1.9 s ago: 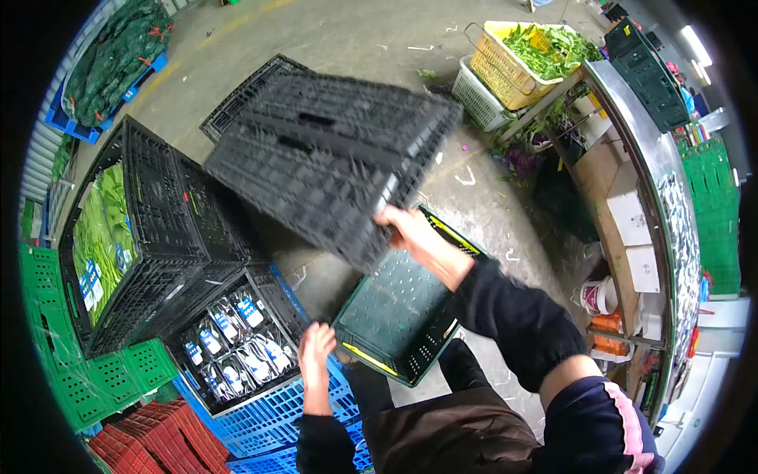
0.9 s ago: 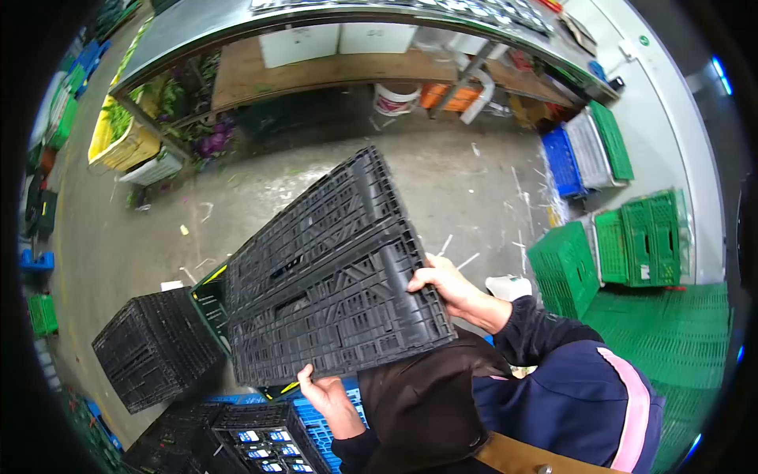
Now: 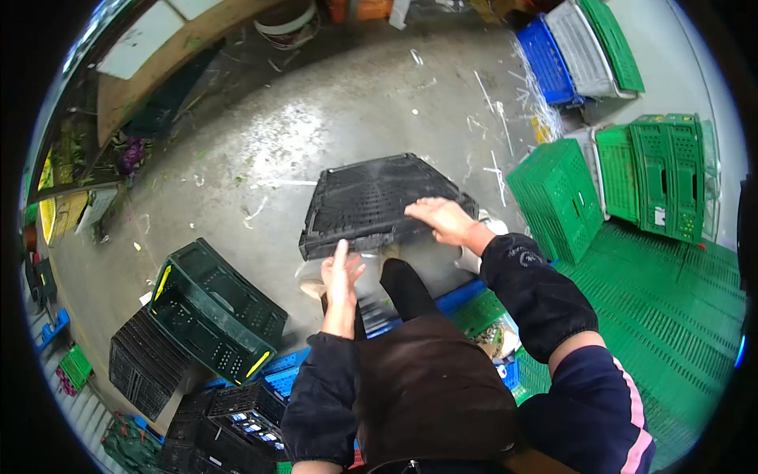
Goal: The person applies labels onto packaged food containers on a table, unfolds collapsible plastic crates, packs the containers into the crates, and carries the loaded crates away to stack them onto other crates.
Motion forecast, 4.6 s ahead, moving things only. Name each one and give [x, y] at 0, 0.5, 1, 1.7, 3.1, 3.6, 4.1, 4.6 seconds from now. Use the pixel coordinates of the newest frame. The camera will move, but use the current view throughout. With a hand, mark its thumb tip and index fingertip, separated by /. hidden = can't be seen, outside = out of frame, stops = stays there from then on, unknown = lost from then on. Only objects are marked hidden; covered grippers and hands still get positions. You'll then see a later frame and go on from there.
black collapsible crate: [381, 204] [414, 189] [402, 169] [425, 161] [427, 149] stops
left hand: [341, 243]/[338, 252] [394, 215]/[383, 215] [371, 189]/[351, 174] [334, 207]/[318, 172] [358, 215]/[327, 184] [351, 203]/[328, 170] [354, 210]/[324, 178] [364, 206]/[333, 180]
right hand: [434, 226]/[409, 211] [448, 227]/[454, 218] [426, 186]/[436, 182] [494, 222]/[501, 202] [483, 214]/[501, 202] [492, 208]/[505, 192] [489, 208]/[500, 197] [498, 200]/[507, 188]

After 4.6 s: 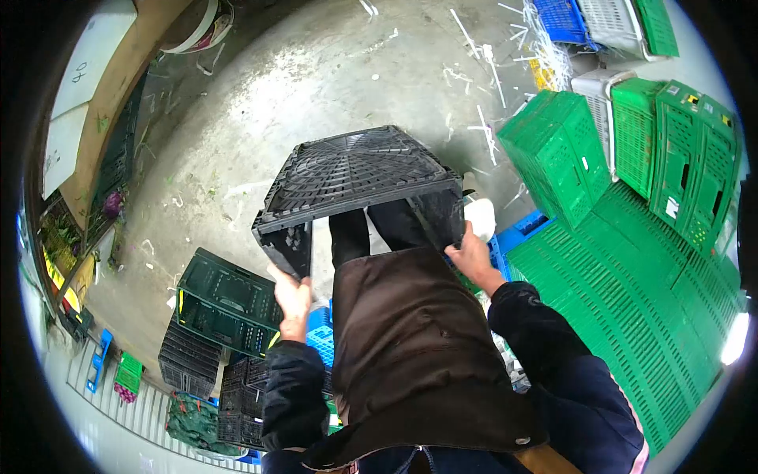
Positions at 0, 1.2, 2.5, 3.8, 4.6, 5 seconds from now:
black collapsible crate: [361, 192] [359, 192] [352, 202] [355, 217] [356, 213] [365, 205]
left hand: [303, 279]/[270, 260] [293, 273]/[261, 252] [287, 301]/[310, 287] [279, 297]/[292, 279] [282, 294]/[294, 272] [284, 293]/[305, 279]
right hand: [448, 248]/[463, 226] [440, 244]/[458, 220] [411, 207]/[395, 201] [459, 262]/[441, 255] [392, 301]/[391, 286] [372, 289]/[376, 273]

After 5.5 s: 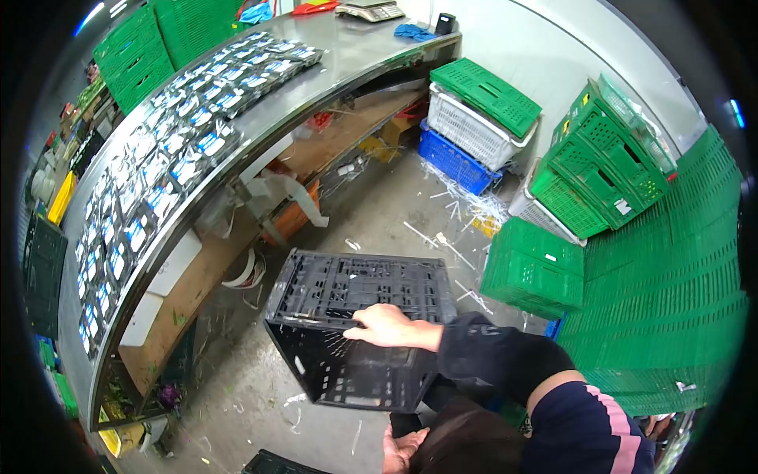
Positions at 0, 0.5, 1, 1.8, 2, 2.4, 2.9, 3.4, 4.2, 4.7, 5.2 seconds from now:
black collapsible crate: [359, 326] [406, 211] [438, 60] [403, 34] [399, 43] stops
black food tray with blue label: hidden [303, 55] [303, 55] [303, 55] [303, 55] [303, 55] [303, 53] [337, 17] [429, 38] [423, 43] [425, 37]
black food tray with blue label: hidden [278, 67] [278, 67] [278, 67] [278, 67] [278, 67] [279, 68] [304, 13] [404, 36] stops
black food tray with blue label: hidden [254, 83] [254, 83] [254, 83] [254, 83] [254, 83] [254, 83] [263, 77] [380, 18] [372, 33] [371, 32]
black food tray with blue label: hidden [228, 102] [228, 102] [228, 102] [228, 102] [228, 102] [227, 102] [235, 93] [360, 22] [350, 33] [350, 33]
left hand: [389, 428]/[418, 429] [399, 305]/[400, 307] [387, 39]/[380, 45] [358, 4]/[356, 11] [350, 14]/[348, 19] [262, 87]/[257, 77] [251, 93]/[253, 88] [261, 79]/[263, 78] [360, 9]/[362, 10] [353, 5]/[358, 3] [290, 20]/[292, 19]
right hand: [351, 335]/[365, 327] [546, 188]/[550, 190] [545, 85]/[540, 90] [472, 20]/[475, 22] [470, 24]/[472, 28] [330, 29]/[323, 25] [303, 58]/[301, 58] [327, 1]/[328, 4] [410, 32]/[411, 34] [376, 23]/[378, 27] [409, 31]/[424, 35]

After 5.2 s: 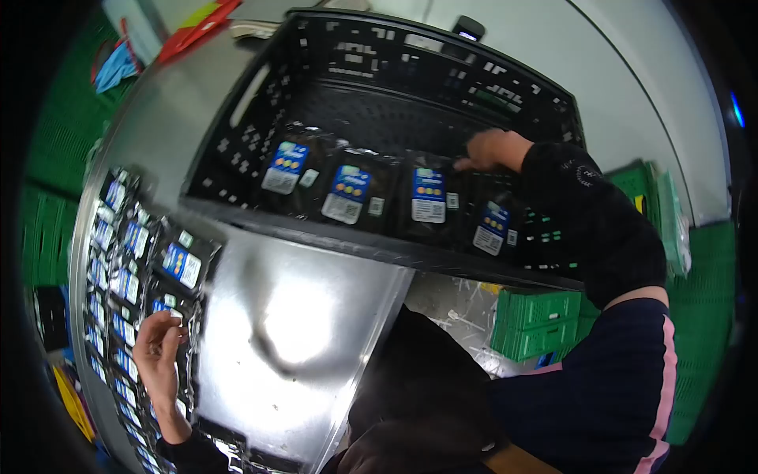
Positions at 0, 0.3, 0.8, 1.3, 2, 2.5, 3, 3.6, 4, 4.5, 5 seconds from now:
black food tray with blue label: [291, 167] [283, 164] hidden hidden [288, 183] stops
black food tray with blue label: [185, 263] [185, 263] [185, 263] [182, 265] [523, 160] [504, 146] [502, 154] [496, 149] hidden hidden hidden
black food tray with blue label: [169, 317] [169, 317] [169, 317] [170, 317] outside [455, 127] [445, 139] [445, 128] stops
black food tray with blue label: [165, 363] [165, 363] [165, 363] [165, 361] [159, 333] [380, 117] stops
black food tray with blue label: [173, 400] [173, 400] [173, 400] [167, 395] [187, 426] [326, 108] [327, 104] hidden hidden hidden hidden
black food tray with blue label: [139, 238] [139, 238] [139, 238] [139, 238] [139, 238] [139, 238] [139, 238] [139, 238] [139, 238] [132, 237] [142, 293]
black food tray with blue label: [128, 286] [128, 286] [128, 286] [128, 286] [128, 286] [128, 286] [128, 286] [128, 286] [128, 286] [129, 282] [114, 317]
black food tray with blue label: [124, 329] [124, 329] [124, 329] [124, 329] [124, 329] [124, 329] [124, 329] [124, 329] [124, 329] [123, 326] [153, 348]
left hand: [171, 329]/[168, 313] [212, 379]/[205, 367] [193, 391]/[175, 381] [186, 391]/[179, 386] [130, 425]/[118, 423] [335, 123]/[344, 115] [365, 151]/[364, 132] [145, 309]/[141, 294] [159, 355]/[140, 348] [142, 352]/[133, 345] [155, 380]/[152, 377]
right hand: [446, 165]/[471, 158] [279, 147]/[292, 130] [182, 307]/[172, 307] [194, 309]/[188, 312] [541, 47]/[506, 21] [477, 164]/[474, 149] [463, 174]/[464, 170] [492, 182]/[491, 162] [135, 213]/[128, 206] [147, 271]/[139, 274] [105, 291]/[99, 283]

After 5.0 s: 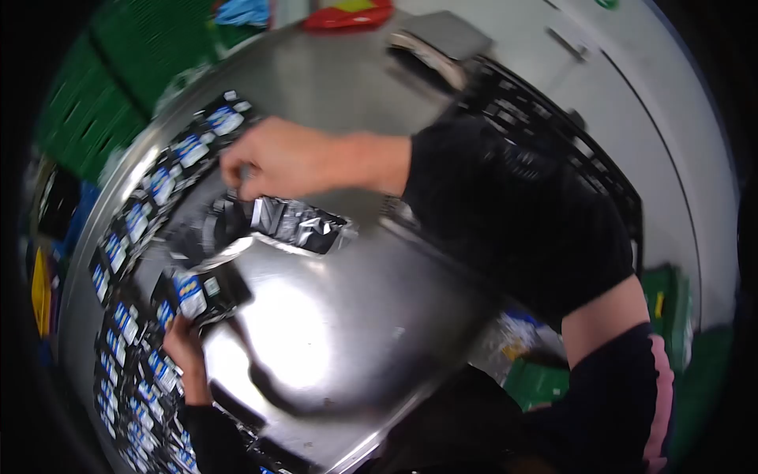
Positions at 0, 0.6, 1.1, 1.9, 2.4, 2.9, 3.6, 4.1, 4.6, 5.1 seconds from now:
black food tray with blue label: [298, 224] [607, 258] [598, 276] [586, 284] hidden hidden hidden [579, 289] stops
black food tray with blue label: [211, 235] [575, 233] [551, 259] stops
black food tray with blue label: [204, 294] [491, 162] [513, 222] [502, 227] stops
black food tray with blue label: [166, 310] [396, 111] [470, 191] [448, 198] stops
black food tray with blue label: [227, 118] [227, 118] [227, 118] [227, 118] [227, 118] [222, 119] [307, 162] [643, 212] [596, 218] [589, 227]
black food tray with blue label: [192, 150] [192, 150] [192, 150] [192, 150] [192, 150] [189, 151] [208, 169] [640, 151] [582, 194] [571, 194]
black food tray with blue label: [162, 181] [162, 181] [162, 181] [162, 181] [162, 181] [161, 184] [198, 300] [494, 116] [521, 162] [519, 162]
black food tray with blue label: [137, 218] [137, 218] [137, 218] [137, 218] [137, 218] [136, 217] [177, 355] [426, 157] [501, 127] [486, 128]
left hand: [188, 329]/[186, 324] [464, 243]/[485, 216] [512, 244]/[506, 234] [423, 221]/[430, 202] [175, 277]/[160, 262] [157, 226]/[152, 208] [159, 322]/[151, 315] [449, 108]/[461, 84] [498, 181]/[509, 174] [485, 157]/[478, 121]
right hand: [248, 195]/[240, 182] [608, 261]/[605, 256] [569, 217]/[567, 200] [584, 240]/[592, 243] [282, 153]/[265, 136] [226, 148]/[217, 145] [252, 131]/[251, 123] [658, 170]/[655, 165] [580, 235]/[580, 226] [575, 195]/[574, 181]

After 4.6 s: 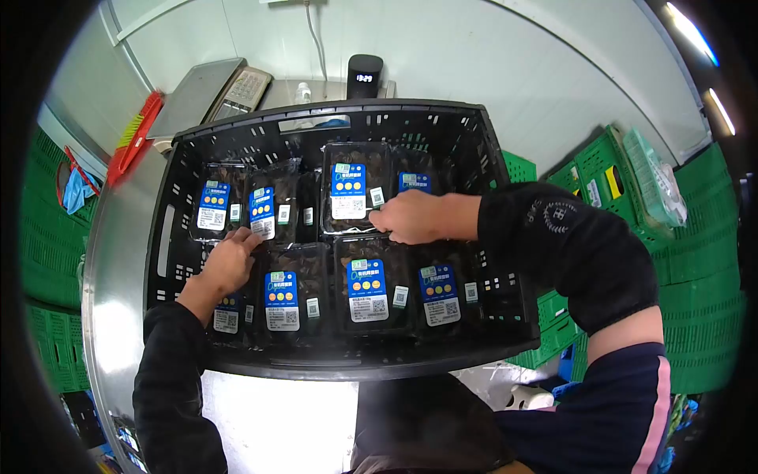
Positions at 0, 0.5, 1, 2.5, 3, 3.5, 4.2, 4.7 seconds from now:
black food tray with blue label: [418, 187] [417, 206] stops
black food tray with blue label: [355, 190] [348, 195] [337, 201] [338, 397] stops
black food tray with blue label: hidden hidden hidden outside outside outside hidden [419, 322]
black food tray with blue label: hidden hidden hidden outside outside outside hidden [340, 336]
black food tray with blue label: hidden hidden hidden outside outside outside outside [257, 324]
black food tray with blue label: hidden hidden hidden outside outside outside hidden [193, 322]
left hand: [249, 261]/[258, 240] [228, 244]/[206, 210] [290, 377]/[271, 346] outside outside outside unknown
right hand: [393, 237]/[387, 224] [357, 192]/[358, 165] [348, 187]/[339, 171] outside outside outside unknown

